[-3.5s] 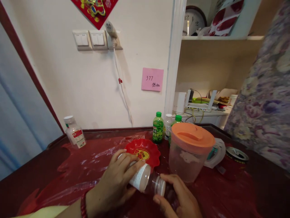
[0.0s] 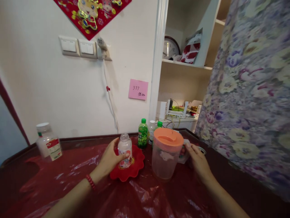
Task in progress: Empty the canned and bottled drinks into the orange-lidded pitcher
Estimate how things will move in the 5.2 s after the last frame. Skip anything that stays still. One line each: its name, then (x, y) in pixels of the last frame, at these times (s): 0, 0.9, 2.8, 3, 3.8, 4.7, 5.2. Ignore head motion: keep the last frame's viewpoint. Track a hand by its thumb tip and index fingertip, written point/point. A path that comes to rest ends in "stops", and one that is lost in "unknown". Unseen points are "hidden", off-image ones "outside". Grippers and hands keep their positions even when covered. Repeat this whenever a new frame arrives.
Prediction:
orange-lidded pitcher: (165, 154) (162, 157) hidden (145, 135) (142, 135) stops
left hand: (128, 152)/(120, 138) (127, 157)/(125, 145) (129, 162)/(125, 149) stops
right hand: (185, 144)/(182, 147) (181, 138)/(185, 151) unknown

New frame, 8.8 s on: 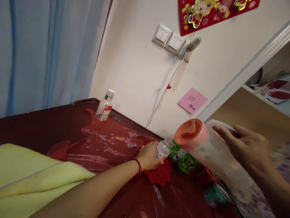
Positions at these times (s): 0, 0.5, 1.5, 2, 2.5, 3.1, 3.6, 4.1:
orange-lidded pitcher: (211, 153) (211, 153) (211, 153) (210, 152) (202, 160) (203, 182) (208, 187) (210, 188)
left hand: (164, 163)/(161, 147) (163, 162)/(161, 147) (163, 162)/(160, 148) (163, 162)/(161, 148) (160, 160)/(161, 146) (163, 156)/(162, 143) (164, 156)/(162, 144) (166, 157)/(162, 143)
right hand: (214, 126)/(228, 140) (215, 126)/(226, 139) (213, 127)/(228, 140) (213, 127)/(225, 140) (220, 141)/(224, 156) (243, 186)/(232, 198) (251, 200)/(232, 201) unknown

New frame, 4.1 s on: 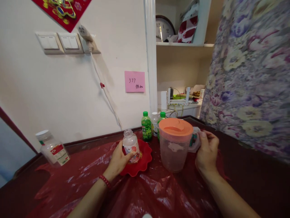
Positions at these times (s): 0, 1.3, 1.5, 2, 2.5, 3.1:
small white bottle cap: (147, 216) (138, 165) (131, 136) (128, 135) stops
left hand: (135, 151)/(130, 140) (135, 154)/(131, 142) (135, 155)/(131, 142) stops

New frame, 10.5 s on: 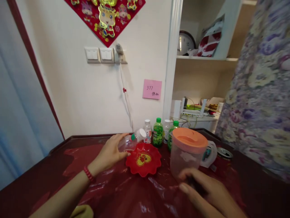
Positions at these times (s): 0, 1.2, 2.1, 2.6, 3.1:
clear flat bottle with red and white label: (129, 142) (133, 148) (129, 144) (124, 141) (138, 142)
wide white bottle cap: (141, 134) (146, 144) (150, 143) hidden hidden
left hand: (132, 151)/(130, 134) (130, 153)/(134, 139) (130, 150)/(130, 135) (124, 137)/(123, 132) (143, 143)/(138, 133)
right hand: (181, 184)/(180, 187) (147, 150)/(144, 137) (152, 148)/(144, 139) unknown

